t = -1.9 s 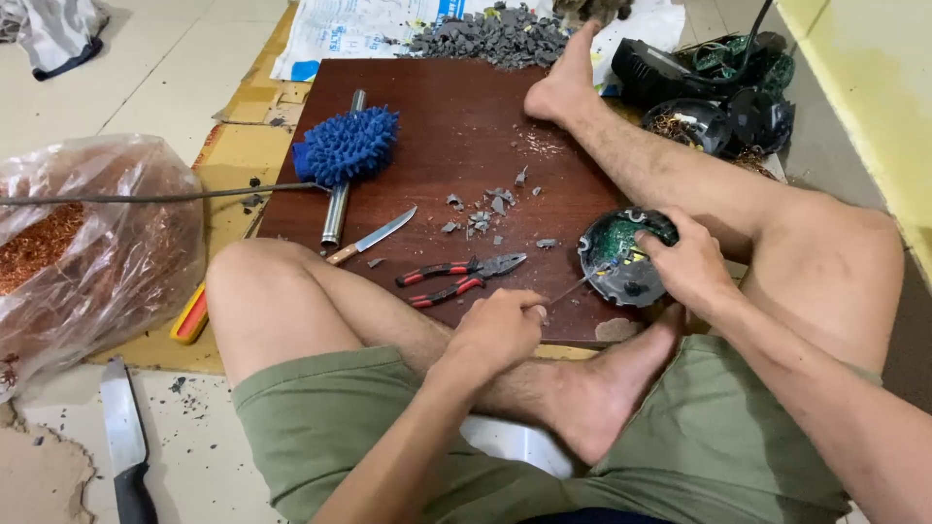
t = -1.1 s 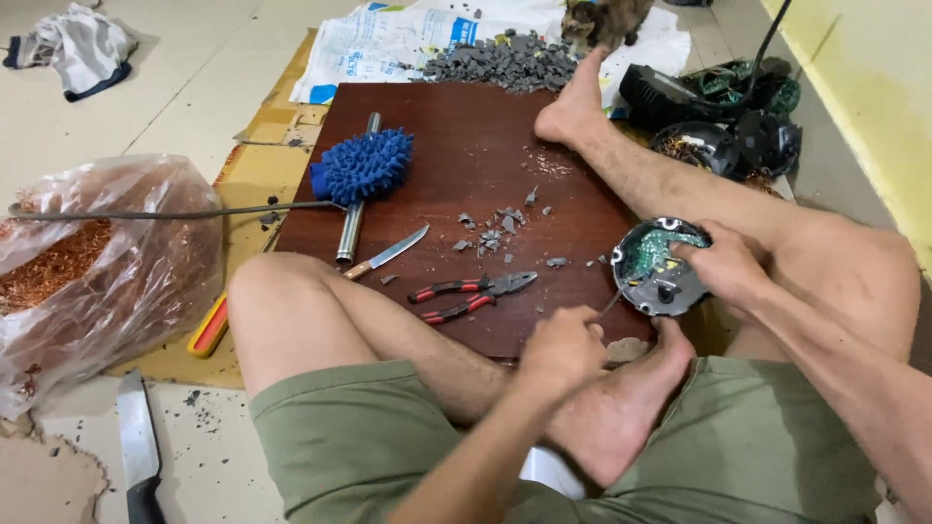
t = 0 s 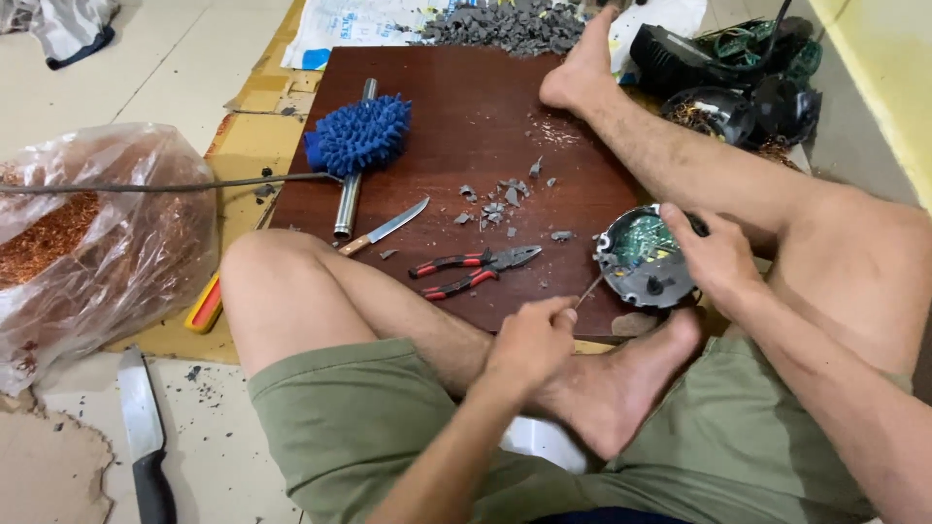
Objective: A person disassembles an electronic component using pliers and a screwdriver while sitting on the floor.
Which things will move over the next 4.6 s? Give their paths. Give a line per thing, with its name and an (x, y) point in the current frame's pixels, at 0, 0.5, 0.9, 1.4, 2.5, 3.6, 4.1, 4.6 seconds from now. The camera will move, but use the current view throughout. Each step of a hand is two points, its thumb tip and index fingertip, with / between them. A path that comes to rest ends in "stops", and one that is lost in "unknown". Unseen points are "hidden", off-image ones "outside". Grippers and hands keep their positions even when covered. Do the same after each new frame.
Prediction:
round motor housing with green circuit board: (648, 259) (637, 262) (646, 262) (655, 259) (671, 264) (646, 273) stops
thin screwdriver with blue handle: (581, 298) (569, 298) (581, 307) (595, 307) (637, 326) (603, 308) (606, 313) (597, 321)
left hand: (567, 314)/(577, 301) (552, 314)/(564, 308) (566, 328)/(577, 315) (581, 328)/(588, 315) (640, 339)/(661, 338) (588, 351)/(591, 327) (588, 354)/(589, 331) (584, 353)/(599, 332)
right hand: (665, 205)/(674, 210) (634, 214)/(647, 209) (639, 211)/(646, 216) (649, 207)/(667, 208) (663, 210)/(680, 215) (638, 218)/(655, 227) (638, 221)/(648, 237) (627, 216)/(652, 235)

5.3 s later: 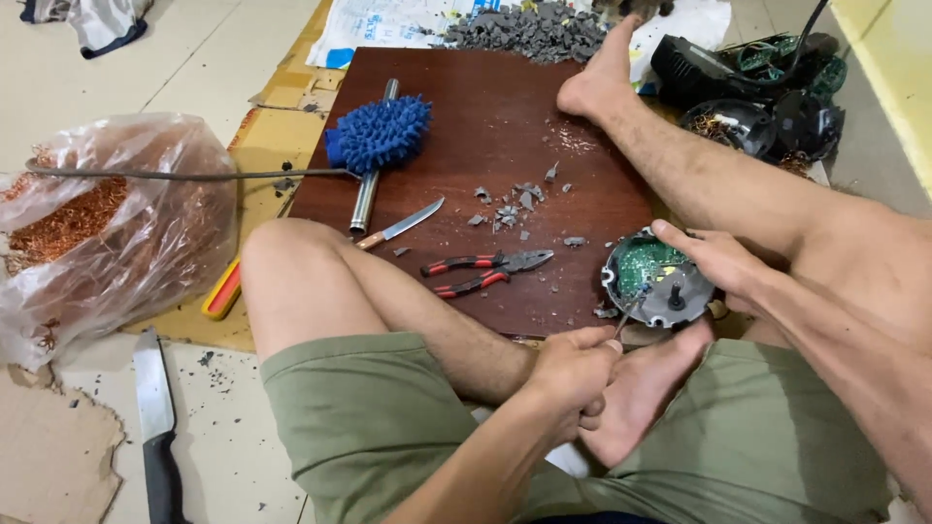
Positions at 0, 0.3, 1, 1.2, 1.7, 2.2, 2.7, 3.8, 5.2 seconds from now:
thin screwdriver with blue handle: (617, 330) (626, 330) (617, 322) (613, 324) (606, 318) (626, 322) (618, 320) (606, 322) (597, 326)
left hand: (612, 345)/(612, 326) (622, 351)/(614, 328) (604, 341)/(618, 326) (588, 345)/(613, 332) (560, 359)/(589, 332) (616, 353)/(627, 333) (598, 341)/(619, 326) (582, 346)/(601, 332) (559, 379)/(585, 336)
right hand: (652, 223)/(653, 248) (663, 223)/(671, 251) (659, 224)/(672, 245) (646, 226)/(665, 242) (649, 224)/(646, 265) (658, 223)/(673, 254) (652, 226)/(657, 268) (651, 221)/(666, 233) (646, 228)/(656, 252)

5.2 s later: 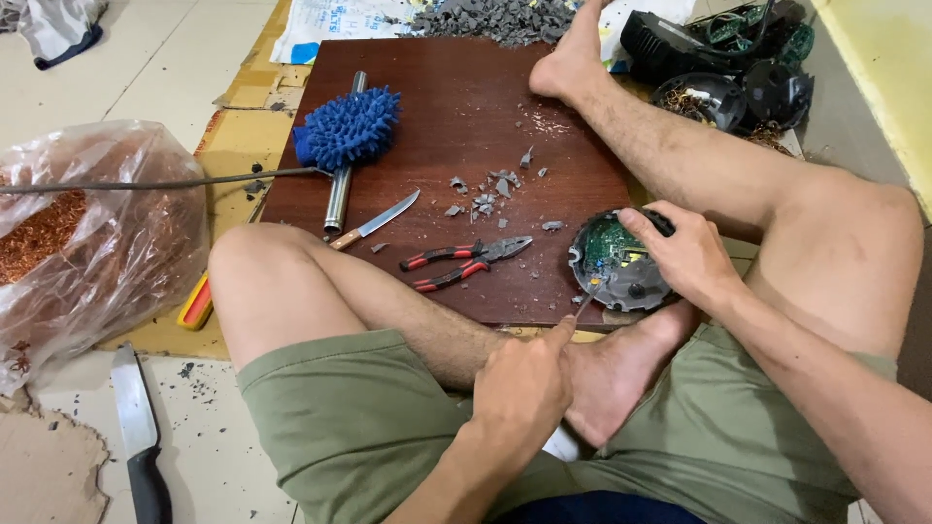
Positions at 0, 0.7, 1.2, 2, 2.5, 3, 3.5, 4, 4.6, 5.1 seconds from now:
round motor housing with green circuit board: (622, 259) (620, 260) (627, 258) (634, 253) (634, 260) (640, 255) (637, 253) (640, 249) (647, 242) (640, 251)
thin screwdriver with blue handle: (578, 310) (575, 311) (579, 304) (598, 303) (597, 302) (603, 308) (607, 307) (602, 296) (621, 288) (591, 296)
left hand: (543, 366)/(568, 321) (550, 362)/(565, 321) (560, 337)/(579, 322) (593, 319)/(590, 297) (586, 345)/(587, 321) (598, 337)/(612, 316) (603, 329)/(599, 308) (595, 356)/(601, 302) (620, 304)/(626, 283) (577, 318)/(590, 299)
right hand: (622, 208)/(635, 232) (623, 211)/(629, 227) (624, 202)/(633, 216) (622, 195)/(652, 209) (629, 203)/(650, 219) (630, 200)/(648, 219) (632, 198)/(649, 217) (637, 194)/(654, 215) (661, 191)/(678, 207) (641, 196)/(665, 210)

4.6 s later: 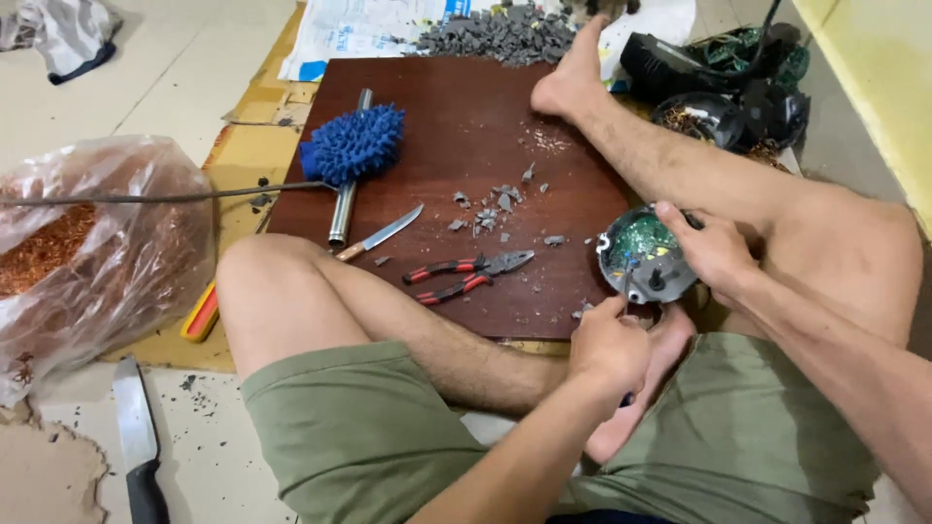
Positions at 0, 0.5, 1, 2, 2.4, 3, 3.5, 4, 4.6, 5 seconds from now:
round motor housing with green circuit board: (650, 255) (642, 264) (628, 261) (624, 253) stops
thin screwdriver with blue handle: (623, 300) (593, 308) (565, 302) (570, 306) stops
black round housing with copper wires: (698, 122) (698, 122) (698, 122) (698, 122) (698, 122) (698, 122) (698, 122) (698, 122) (724, 140) (710, 170)
left hand: (623, 317)/(629, 295) (579, 329)/(592, 311) (555, 324)/(563, 302) stops
right hand: (663, 205)/(680, 221) (643, 210)/(667, 223) (645, 203)/(663, 218) (607, 261)/(616, 258) (599, 255)/(606, 258) (625, 189)/(628, 200) (757, 100)/(739, 97) (698, 141)/(691, 144) (695, 191)/(699, 200) (695, 210)/(714, 215)

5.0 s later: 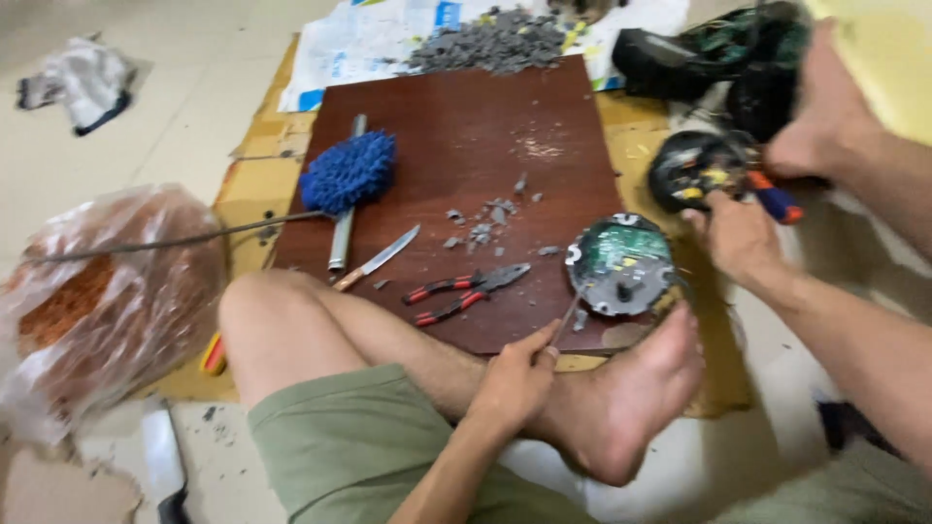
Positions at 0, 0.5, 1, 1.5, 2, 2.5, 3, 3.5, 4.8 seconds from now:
round motor housing with green circuit board: (620, 265) (620, 265) (622, 268) (624, 274) (628, 273) (620, 279) (613, 286) (600, 277) (591, 252)
thin screwdriver with blue handle: (559, 326) (557, 330) (545, 343) (557, 331) (569, 329) (561, 329) (554, 346) (561, 347) (525, 332)
black round housing with copper wires: (699, 170) (685, 197) (708, 205) stops
left hand: (546, 352)/(559, 323) (544, 353)/(558, 325) (533, 372)/(546, 339) (542, 353)/(558, 335) (540, 365)/(561, 340) (535, 364)/(553, 345) (537, 367)/(552, 343) (556, 351)/(565, 334) (521, 355)/(528, 331)
right hand: (689, 212)/(710, 214) (697, 226)/(717, 211) (610, 247)/(660, 214) (612, 243)/(639, 228) (621, 220)/(644, 235) (625, 229)/(643, 245) (608, 229)/(628, 245) (580, 231)/(633, 256) (582, 259)/(586, 257)

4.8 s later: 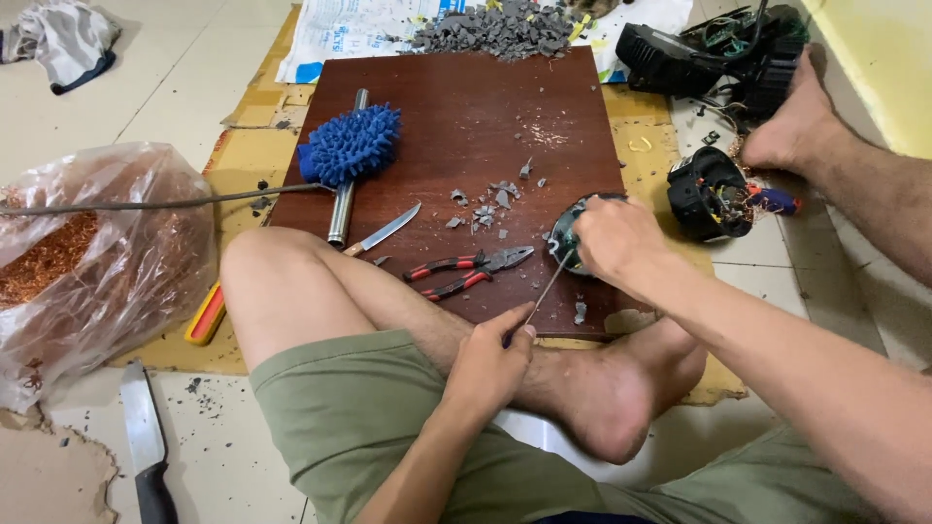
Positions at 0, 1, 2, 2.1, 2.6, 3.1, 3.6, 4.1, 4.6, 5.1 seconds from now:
round motor housing with green circuit board: (594, 236) (608, 244) (610, 246) (613, 246) (611, 250) (611, 252) (612, 254) (613, 255) (612, 258) (609, 263)
thin screwdriver with blue handle: (534, 306) (542, 308) (527, 277) (501, 245) (442, 224) stops
pliers with red and black handles: (476, 269) (476, 269) (476, 269) (476, 269) (485, 264) (515, 228) (519, 250) (545, 264) (551, 271) (564, 288)
left hand: (528, 329)/(534, 307) (530, 331)/(536, 311) (514, 305)/(524, 282) (496, 283)/(497, 256) (476, 283)/(466, 254) (504, 255)/(489, 232) (489, 277)/(486, 263) (516, 281)/(531, 242) (527, 275)/(528, 251) (545, 297)/(531, 307)
right hand: (585, 242)/(589, 241) (589, 258)/(594, 257) (619, 232)/(650, 222) (620, 232)/(650, 224) (629, 233)/(648, 227) (627, 233)/(647, 226) (629, 237)/(648, 230) (620, 242)/(638, 229) (622, 246)/(635, 228) (626, 230)/(636, 229)

